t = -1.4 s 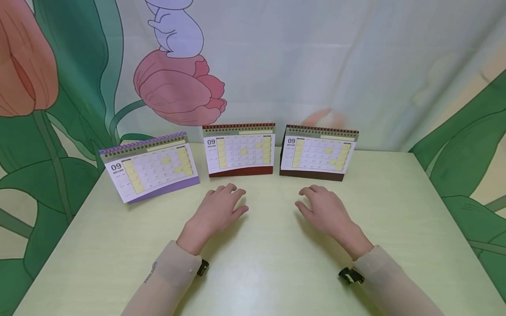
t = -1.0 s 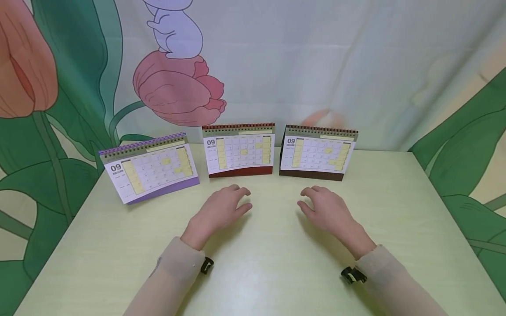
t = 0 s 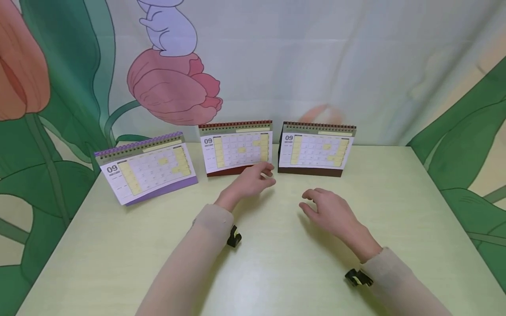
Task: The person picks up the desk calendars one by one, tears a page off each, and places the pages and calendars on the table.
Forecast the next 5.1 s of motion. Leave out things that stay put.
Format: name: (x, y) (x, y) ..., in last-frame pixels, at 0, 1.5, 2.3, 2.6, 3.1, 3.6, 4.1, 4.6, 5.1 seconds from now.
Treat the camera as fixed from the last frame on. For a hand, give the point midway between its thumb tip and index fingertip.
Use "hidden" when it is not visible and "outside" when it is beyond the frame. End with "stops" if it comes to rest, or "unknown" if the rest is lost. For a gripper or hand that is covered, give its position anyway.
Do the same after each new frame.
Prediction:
left hand: (267, 172) (277, 169) (280, 166) (281, 167) (282, 167) (281, 163) (282, 161) (277, 160) (274, 162)

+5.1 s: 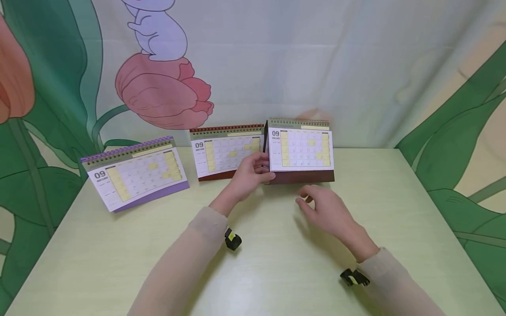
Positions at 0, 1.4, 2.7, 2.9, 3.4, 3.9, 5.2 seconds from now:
brown desk calendar: (300, 151) (313, 171) (303, 166) (302, 166) (302, 165) (300, 166) (296, 170)
September and October calendar pages: hidden (315, 168) (303, 160) (303, 160) (303, 159) (303, 157) (317, 141)
left hand: (266, 165) (269, 184) (259, 182) (259, 183) (259, 182) (258, 184) (261, 189)
right hand: (287, 194) (284, 178) (283, 177) (284, 177) (284, 175) (286, 173) (313, 157)

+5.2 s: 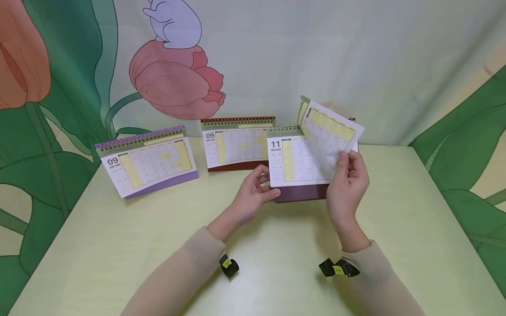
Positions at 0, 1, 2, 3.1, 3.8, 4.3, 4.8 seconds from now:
brown desk calendar: (307, 165) (296, 169) (268, 164) (269, 164) (272, 164) stops
September and October calendar pages: (330, 136) (373, 137) hidden (380, 149) (382, 147) (385, 156) (378, 172)
left hand: (270, 183) (254, 184) (229, 181) (231, 181) stops
right hand: (325, 152) (369, 143) unknown

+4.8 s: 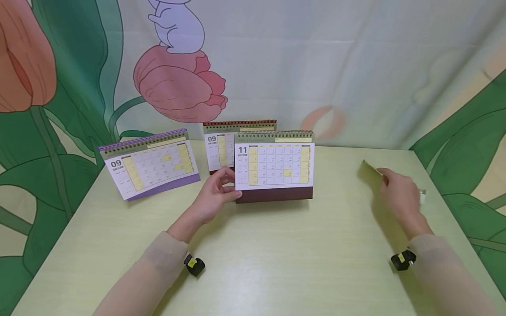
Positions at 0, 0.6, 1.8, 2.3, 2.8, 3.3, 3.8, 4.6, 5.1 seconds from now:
brown desk calendar: (274, 167) (277, 167) (287, 164) (299, 162) (306, 161) (313, 159) (316, 159) stops
September and October calendar pages: (379, 175) (386, 184) (386, 188) (387, 192) stops
left hand: (236, 184) (239, 184) (249, 179) (258, 176) (265, 175) (270, 173) (272, 170) (270, 170) (258, 169)
right hand: (360, 172) (347, 185) (342, 187) (336, 194) (328, 199) (322, 204) (318, 208) (316, 210) (314, 210)

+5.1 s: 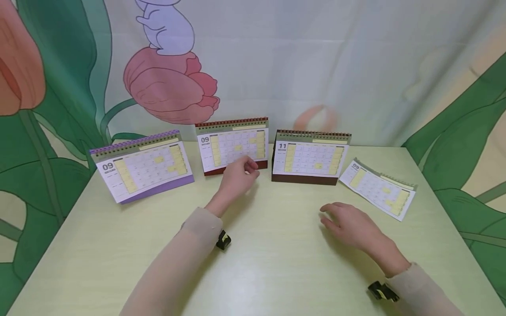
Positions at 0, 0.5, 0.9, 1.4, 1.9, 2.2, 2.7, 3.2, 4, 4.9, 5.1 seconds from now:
red desk calendar: (233, 147) (233, 147) (233, 147) (233, 147) (234, 147) (236, 148) (237, 149) (235, 147) (233, 146) (229, 167) (233, 175)
left hand: (252, 169) (235, 169) (218, 165) (206, 163) (210, 164) (214, 169) (216, 172) (218, 171) (213, 170) (206, 189) (208, 195)
right hand: (308, 209) (306, 210) (305, 210) (303, 209) (300, 211) (299, 214) (298, 215) (298, 215) (295, 215) (269, 204) (261, 206)

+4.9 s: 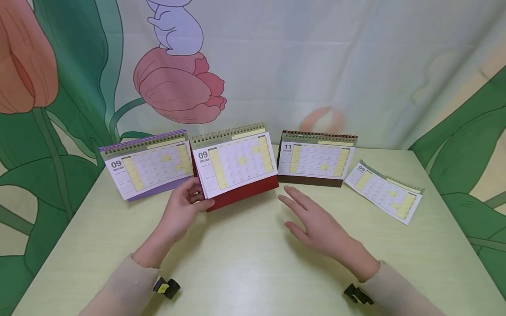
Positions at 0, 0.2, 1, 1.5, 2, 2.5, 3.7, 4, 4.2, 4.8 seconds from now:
red desk calendar: (236, 167) (239, 174) (265, 194) (279, 194) (279, 194) (279, 189) (288, 173) stops
September calendar page: hidden hidden hidden (280, 189) (281, 189) (282, 182) (291, 167) (291, 164) stops
left hand: (212, 188) (214, 194) (232, 212) (244, 211) (244, 209) (244, 205) (251, 190) (249, 186) stops
right hand: (274, 204) (266, 206) (256, 206) (259, 203) (261, 204) (267, 198) (279, 185) (282, 179) (285, 176) (293, 173)

